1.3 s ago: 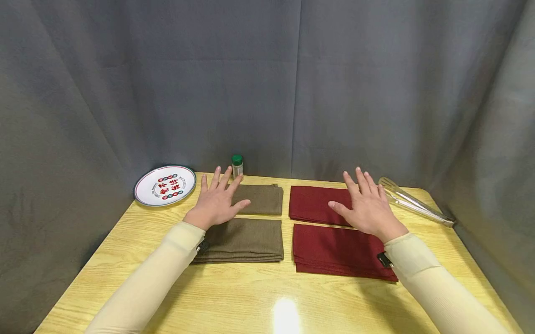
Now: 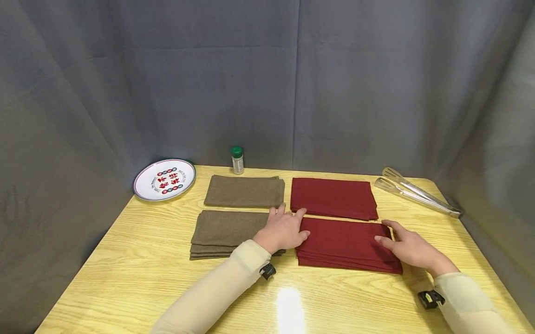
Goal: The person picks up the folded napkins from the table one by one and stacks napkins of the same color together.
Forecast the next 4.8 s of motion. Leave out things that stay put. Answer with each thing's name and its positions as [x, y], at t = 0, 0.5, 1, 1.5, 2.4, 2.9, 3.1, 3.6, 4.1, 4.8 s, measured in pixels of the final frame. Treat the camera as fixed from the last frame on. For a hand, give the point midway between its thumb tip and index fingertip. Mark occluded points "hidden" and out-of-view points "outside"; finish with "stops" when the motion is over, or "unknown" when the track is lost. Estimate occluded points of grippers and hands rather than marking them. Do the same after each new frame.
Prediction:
folded dark red napkin: [348, 244] [348, 244] [347, 241] [348, 242] [341, 213] [338, 193] [336, 190] [335, 192] stops
left hand: [307, 218] [310, 227] [311, 224] [310, 222] [299, 195] [295, 182] [293, 180] [295, 180] [295, 184] [265, 188]
right hand: [373, 226] [366, 231] [365, 228] [375, 230] [373, 199] [370, 180] [367, 177] [366, 178] [367, 183] [383, 186]

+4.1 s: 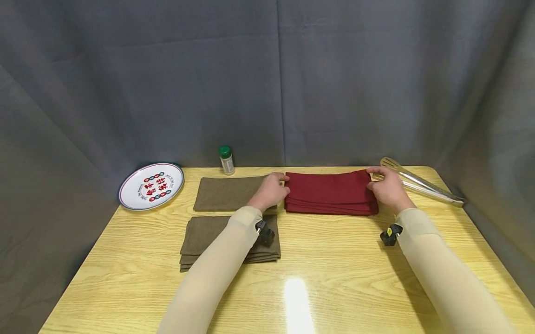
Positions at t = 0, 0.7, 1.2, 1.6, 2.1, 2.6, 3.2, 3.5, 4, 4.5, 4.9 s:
left hand: [288, 182] [255, 191] [211, 205] [197, 222] [199, 229] [203, 232] [202, 229] [197, 226] [196, 224] [196, 226] [193, 223]
right hand: [364, 177] [381, 180] [330, 199] [288, 218] [267, 228] [261, 236] [258, 225] [260, 225] [262, 225] stops

